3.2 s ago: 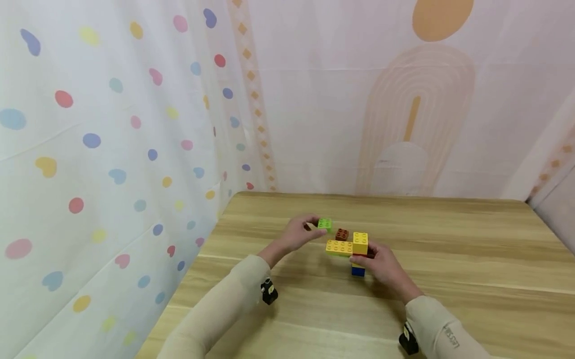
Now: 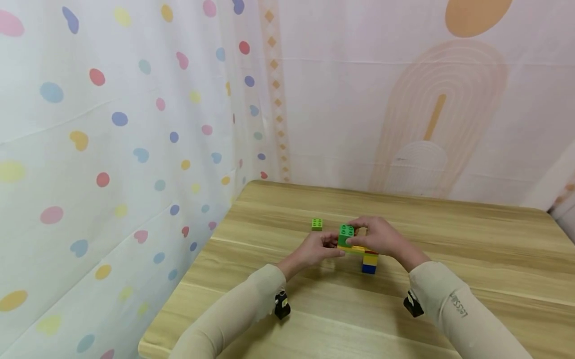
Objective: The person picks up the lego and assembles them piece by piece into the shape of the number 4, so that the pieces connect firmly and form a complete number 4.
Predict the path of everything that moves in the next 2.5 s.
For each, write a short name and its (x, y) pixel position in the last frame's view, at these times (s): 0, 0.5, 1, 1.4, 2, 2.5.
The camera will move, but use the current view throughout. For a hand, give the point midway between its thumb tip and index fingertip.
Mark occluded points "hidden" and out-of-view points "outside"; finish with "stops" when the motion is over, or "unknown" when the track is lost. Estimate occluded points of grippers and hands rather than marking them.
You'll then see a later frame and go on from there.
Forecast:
left hand: (332, 245) (335, 247) (336, 248) (334, 244) (326, 238) (299, 220)
right hand: (331, 234) (333, 236) (335, 236) (359, 231) (358, 245) (358, 244)

